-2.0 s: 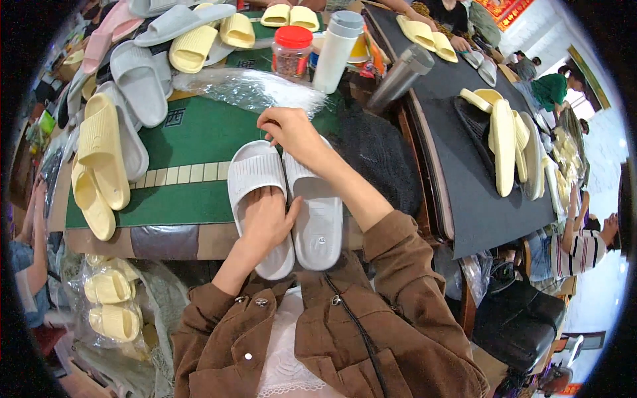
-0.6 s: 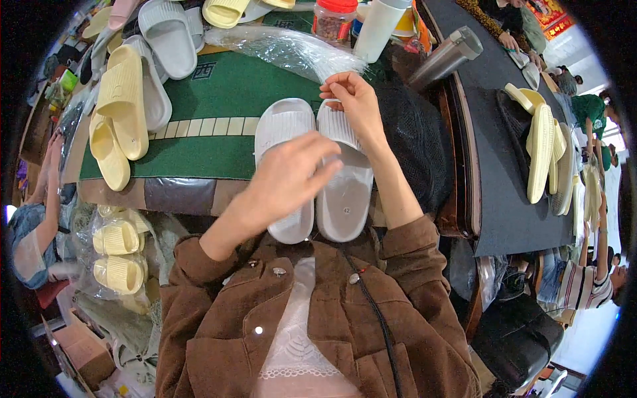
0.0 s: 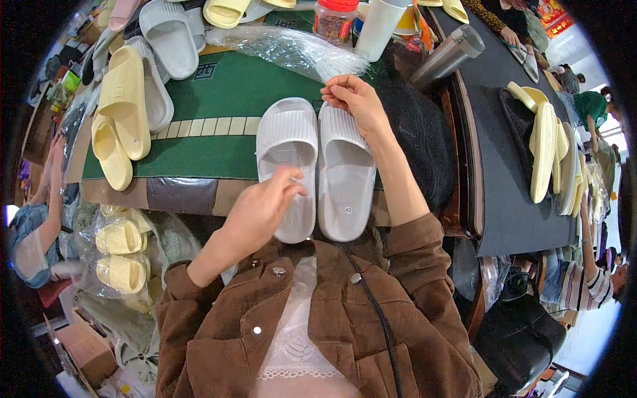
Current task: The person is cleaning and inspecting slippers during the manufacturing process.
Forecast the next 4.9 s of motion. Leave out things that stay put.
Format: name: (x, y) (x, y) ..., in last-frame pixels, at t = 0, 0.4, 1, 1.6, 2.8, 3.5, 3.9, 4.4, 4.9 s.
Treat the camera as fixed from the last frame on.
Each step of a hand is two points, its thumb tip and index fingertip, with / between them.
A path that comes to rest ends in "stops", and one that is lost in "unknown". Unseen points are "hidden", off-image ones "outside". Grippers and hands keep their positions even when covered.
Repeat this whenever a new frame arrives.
thin clear plastic tie: hidden hidden hidden hidden (300, 102) (308, 91) (316, 83) (314, 82) (321, 88)
left hand: (295, 192)/(298, 182) (252, 208)/(258, 193) (307, 220)/(315, 205) (305, 234)/(316, 219) (316, 181)/(301, 156) (293, 122)/(294, 103) (312, 84)/(311, 82) (308, 81)/(305, 83) (317, 90)/(315, 89)
right hand: (331, 86)/(326, 84) (332, 86)/(326, 85) (331, 87)/(327, 86) (333, 87)/(328, 86) (292, 95)/(292, 96) (310, 86)/(312, 86) (321, 76)/(321, 74) (326, 92)/(319, 86) (323, 93)/(317, 86)

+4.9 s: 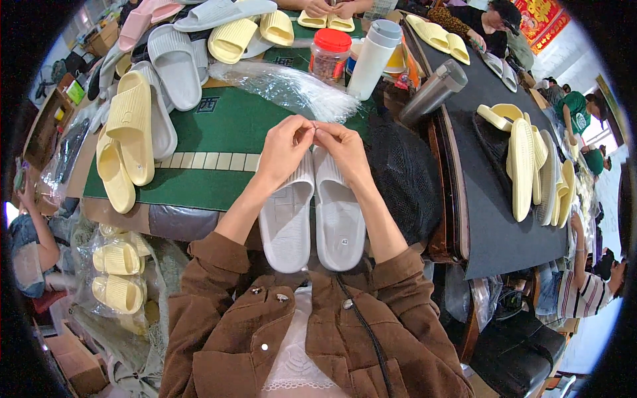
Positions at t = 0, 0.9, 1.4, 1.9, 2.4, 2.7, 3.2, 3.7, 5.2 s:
light gray slipper (left foot): (286, 207) (286, 207) (286, 207) (286, 207) (286, 207) (286, 207) (286, 207) (286, 207) (122, 138)
light gray slipper with size sticker: (338, 207) (338, 207) (338, 207) (338, 207) (338, 207) (338, 207) (338, 207) (338, 207) (162, 142)
yellow slipper (left foot): (499, 115) (499, 115) (499, 115) (499, 115) (499, 115) (502, 117) (486, 145) stops
yellow slipper with size sticker: (521, 169) (521, 169) (521, 169) (521, 169) (521, 158) (542, 172) (537, 205) (501, 196) (494, 195)
thin clear plastic tie: hidden hidden hidden hidden (466, 208) (478, 225) (459, 235) (448, 246) hidden
left hand: (311, 130)/(309, 128) (313, 135)/(309, 131) (307, 139)/(304, 129) (305, 140)/(307, 134) (306, 141)/(309, 136) (305, 141)/(308, 136) (304, 141)/(308, 137) (295, 183)/(301, 170) (143, 148)/(142, 136)
right hand: (317, 132)/(311, 125) (325, 127)/(317, 127) (366, 111)/(357, 113) (546, 171)/(536, 163) (511, 199)/(530, 187) (543, 195)/(542, 198) (548, 225)/(550, 214) (523, 221)/(522, 214) (495, 156)/(508, 153)

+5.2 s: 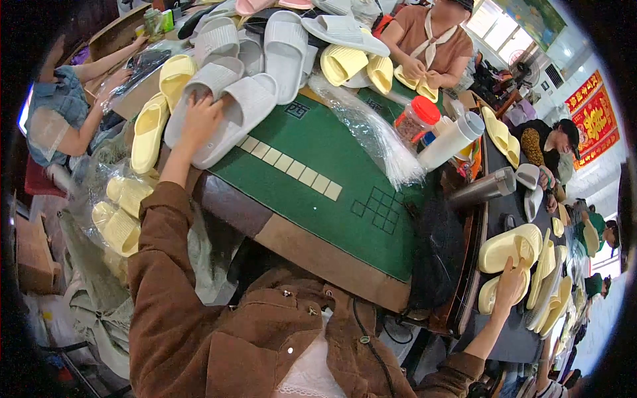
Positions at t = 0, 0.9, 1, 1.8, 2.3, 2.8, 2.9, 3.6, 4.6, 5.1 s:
yellow slipper (left foot): (510, 247) (363, 206) (356, 208) (364, 212) stops
yellow slipper with size sticker: (498, 291) (399, 236) (392, 235) stops
thin clear plastic tie: hidden hidden hidden (387, 263) (321, 210) (323, 210) (327, 218) (372, 321) (368, 312) (364, 306)
left hand: (217, 113)/(222, 102) (293, 172)/(306, 154) (303, 180)/(318, 163) (373, 270)/(386, 256) (355, 239)/(360, 237) (359, 259)/(368, 259) (362, 270)/(369, 274) (363, 314)/(365, 323) (347, 314)/(360, 310) (335, 304)/(347, 300)
right hand: (511, 258)/(523, 258) (371, 224)/(385, 222) (364, 225)/(378, 218) (414, 267)/(408, 255) (480, 263)/(484, 251) (385, 273)/(386, 257) (387, 276)/(387, 261) (371, 280)/(377, 250) (379, 277)/(379, 260) (374, 275)/(373, 260)

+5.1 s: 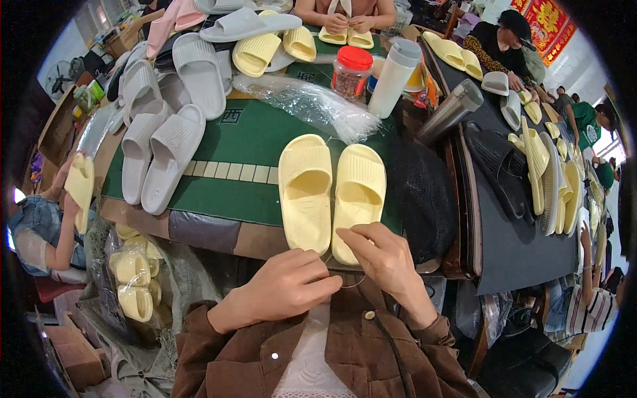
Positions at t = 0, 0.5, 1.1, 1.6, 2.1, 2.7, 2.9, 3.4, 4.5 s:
yellow slipper (left foot): (306, 194) (306, 194) (307, 195) (306, 189) (295, 202) stops
yellow slipper with size sticker: (358, 201) (358, 201) (358, 202) (358, 199) (346, 209) stops
thin clear plastic tie: (353, 284) (346, 269) (334, 210) hidden hidden (325, 151) (325, 149) (329, 148) (323, 142)
left hand: (323, 291)/(331, 284) (310, 277)/(314, 272) (305, 246)/(306, 233) (337, 219)/(316, 178) (327, 220)/(315, 195) (330, 223)/(307, 192) (330, 216)/(305, 197) (330, 214)/(309, 201) (331, 211)/(310, 205)
right hand: (356, 247)/(346, 233) (376, 248)/(370, 237) (353, 236)/(352, 224) (346, 207)/(344, 188) (333, 217)/(332, 206) (332, 216)/(332, 207) (332, 216)/(333, 206) (330, 218)/(334, 206) (358, 211)/(352, 203)

